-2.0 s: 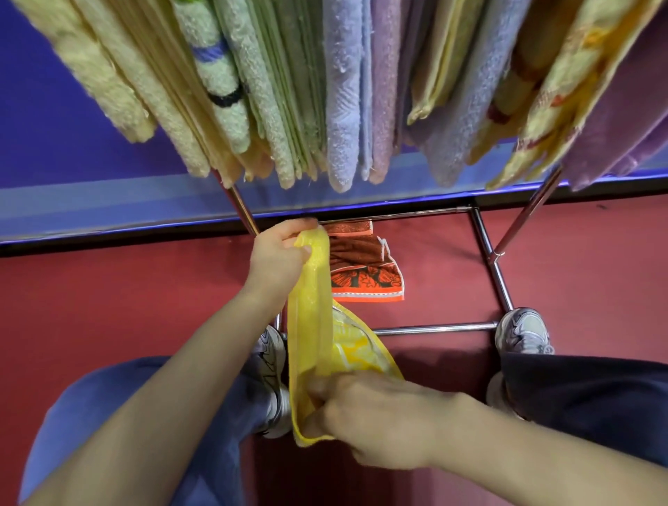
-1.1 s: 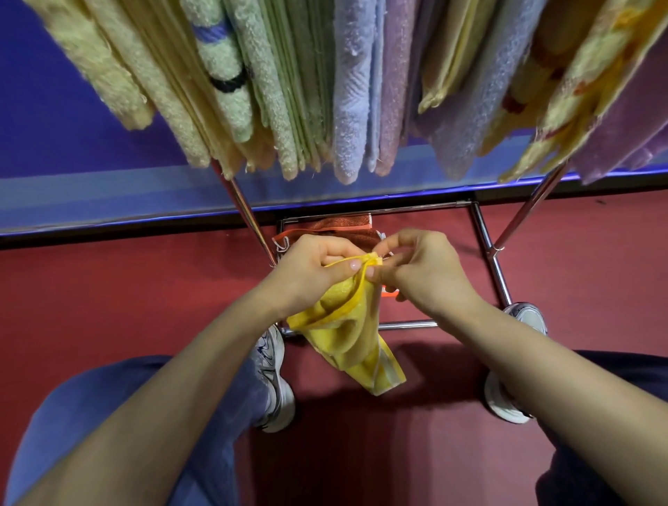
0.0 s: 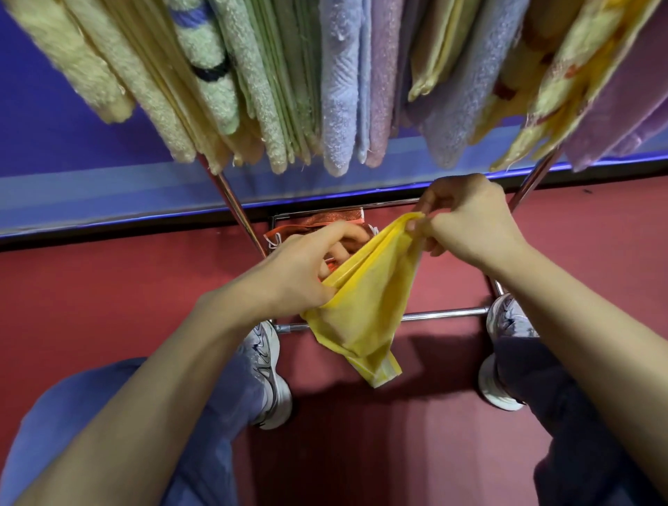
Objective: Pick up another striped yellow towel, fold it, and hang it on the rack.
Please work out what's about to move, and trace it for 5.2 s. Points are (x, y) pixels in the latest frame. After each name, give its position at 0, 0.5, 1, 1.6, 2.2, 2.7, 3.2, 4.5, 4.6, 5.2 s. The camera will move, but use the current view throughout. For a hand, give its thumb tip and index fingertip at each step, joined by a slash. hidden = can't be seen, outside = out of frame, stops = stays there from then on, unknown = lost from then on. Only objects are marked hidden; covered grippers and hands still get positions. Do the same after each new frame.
yellow striped towel with white edging: (365, 300) (369, 304) (366, 300) (353, 325) (348, 326) (366, 380) (386, 404) (421, 406) (419, 382) (406, 309)
left hand: (333, 292)/(373, 242) (339, 296)/(378, 281) (347, 271)/(349, 262) (334, 265)/(351, 265) (334, 270)/(353, 261) (342, 345)/(352, 318) outside/(317, 476) (386, 269)/(371, 149) (378, 261)/(310, 109) (405, 318)/(414, 303)
right hand: (416, 226)/(421, 222) (405, 225)/(408, 216) (390, 231)/(401, 227) (349, 289)/(357, 277) (352, 292)/(361, 280) (399, 330)/(406, 312) outside/(491, 497) (436, 282)/(475, 271) (448, 243)/(491, 250) (345, 174)/(346, 183)

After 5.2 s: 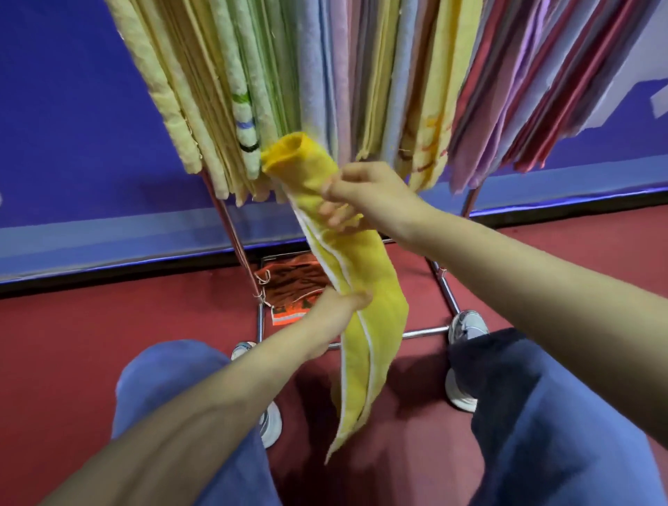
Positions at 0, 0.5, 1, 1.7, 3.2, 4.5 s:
yellow striped towel with white edging: (365, 282) (339, 266) (338, 261) (331, 254) (329, 245) (336, 246)
left hand: (369, 299)/(374, 288) (333, 257)/(360, 250) (334, 259)/(350, 247) (339, 271)/(347, 255) (303, 232)/(327, 228) (348, 258)/(350, 264)
right hand: (324, 196)/(325, 201) (347, 283)/(348, 267) (361, 273)/(351, 252) (336, 256)/(332, 257) (345, 282)/(351, 275) (351, 253)/(352, 241)

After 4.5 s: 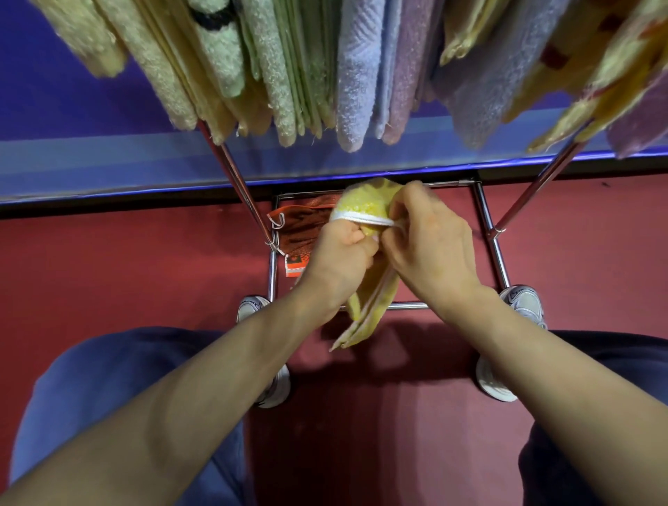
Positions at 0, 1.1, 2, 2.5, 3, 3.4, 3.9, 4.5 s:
yellow striped towel with white edging: (371, 214) (379, 204) (369, 213) (371, 227) (392, 236) (394, 235) (371, 231) (379, 219)
left hand: (387, 235)/(388, 241) (372, 200)/(372, 224) (351, 171)/(341, 200) (333, 160)/(328, 188) (346, 174)/(377, 208) (374, 217)/(377, 183) (360, 203)/(347, 162) (372, 195)/(350, 156)
right hand: (392, 229)/(397, 209) (395, 238)/(400, 214) (374, 209)/(379, 231) (384, 206)/(370, 220) (394, 201)/(380, 191) (404, 192)/(387, 187) (384, 221)/(375, 229) (398, 203)/(384, 202)

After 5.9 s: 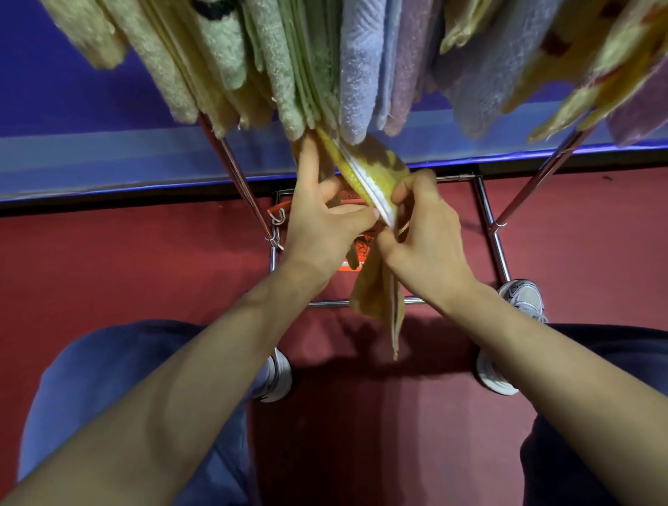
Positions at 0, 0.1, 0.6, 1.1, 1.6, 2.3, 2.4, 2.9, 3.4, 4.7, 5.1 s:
yellow striped towel with white edging: (374, 188) (368, 189) (364, 184) (379, 189) (377, 217) (363, 247) (363, 247) (355, 230) (401, 76) hidden hidden
left hand: (376, 217)/(344, 139) (369, 216)/(336, 136) (366, 214)/(340, 149) (373, 192)/(337, 145) (346, 174)/(340, 167) (323, 164)/(320, 167) (311, 152)/(304, 156) (282, 171)/(283, 165) (424, 115)/(193, 64) unknown
right hand: (385, 230)/(397, 201) (386, 235)/(389, 201) (403, 233)/(399, 204) (392, 264)/(410, 249) (414, 297)/(419, 289) (398, 323)/(370, 304) (387, 342)/(380, 319) (442, 365)/(472, 383) (342, 219)/(465, 68) unknown

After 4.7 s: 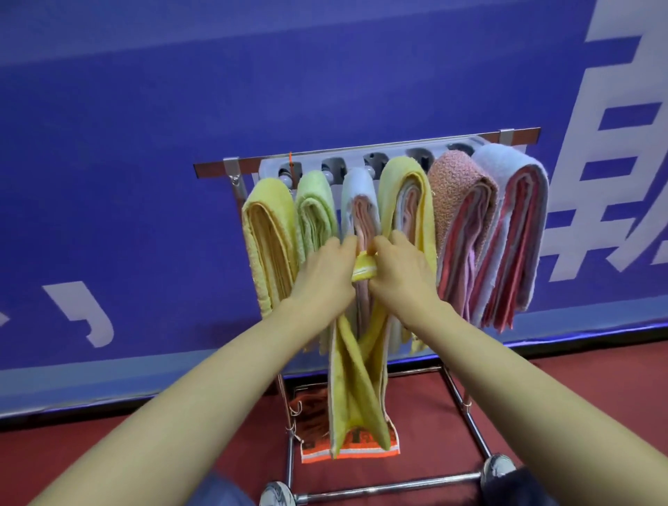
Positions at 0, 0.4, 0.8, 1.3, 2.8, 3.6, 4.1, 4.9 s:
yellow striped towel with white edging: (359, 334) (356, 234) (363, 220) (365, 214) (377, 200) (369, 216) stops
left hand: (343, 273)/(355, 252) (334, 159)/(340, 141) (336, 148)/(340, 132) (333, 151)/(340, 152) (374, 227)/(346, 227) (349, 242)/(330, 250) (345, 242)/(329, 253) (386, 293)/(362, 285)
right hand: (367, 261)/(375, 253) (375, 154)/(372, 143) (374, 148)/(368, 142) (375, 155)/(373, 147) (390, 242)/(384, 246) (366, 242)/(377, 254) (382, 263)/(389, 257) (365, 305)/(359, 300)

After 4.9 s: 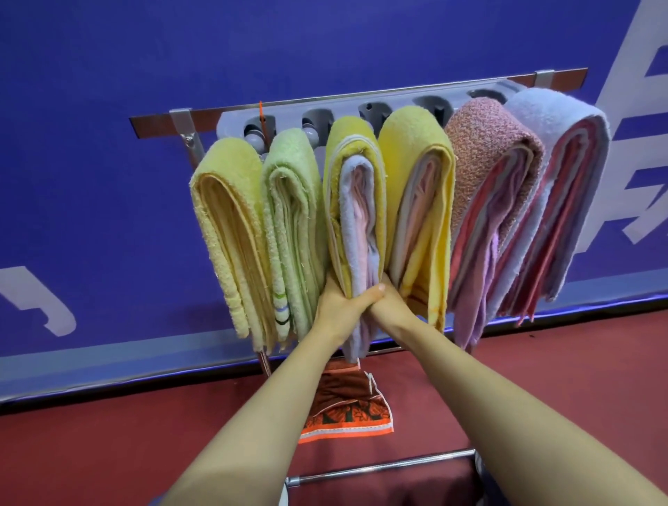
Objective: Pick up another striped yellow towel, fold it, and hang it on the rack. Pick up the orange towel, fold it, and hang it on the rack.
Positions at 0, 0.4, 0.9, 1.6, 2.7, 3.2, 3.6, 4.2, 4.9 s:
yellow striped towel with white edging: (376, 203) (419, 322) stops
orange patterned towel: (347, 399) (347, 399) (347, 399) (350, 392) (397, 459) (419, 391) (387, 479) (382, 467) (350, 455)
left hand: (386, 286)/(356, 271) (366, 353)/(363, 355) (390, 504)/outside (364, 441)/(365, 420) outside (336, 268)/(315, 281) (314, 432)/(293, 439) (279, 402)/(278, 399) (321, 400)/(324, 385)
right hand: (360, 296)/(353, 290) (365, 376)/(363, 349) outside (391, 426)/(387, 427) (437, 446)/(436, 453) (521, 243)/(506, 239) (475, 372)/(475, 378) (420, 357)/(417, 359) (338, 445)/(340, 452)

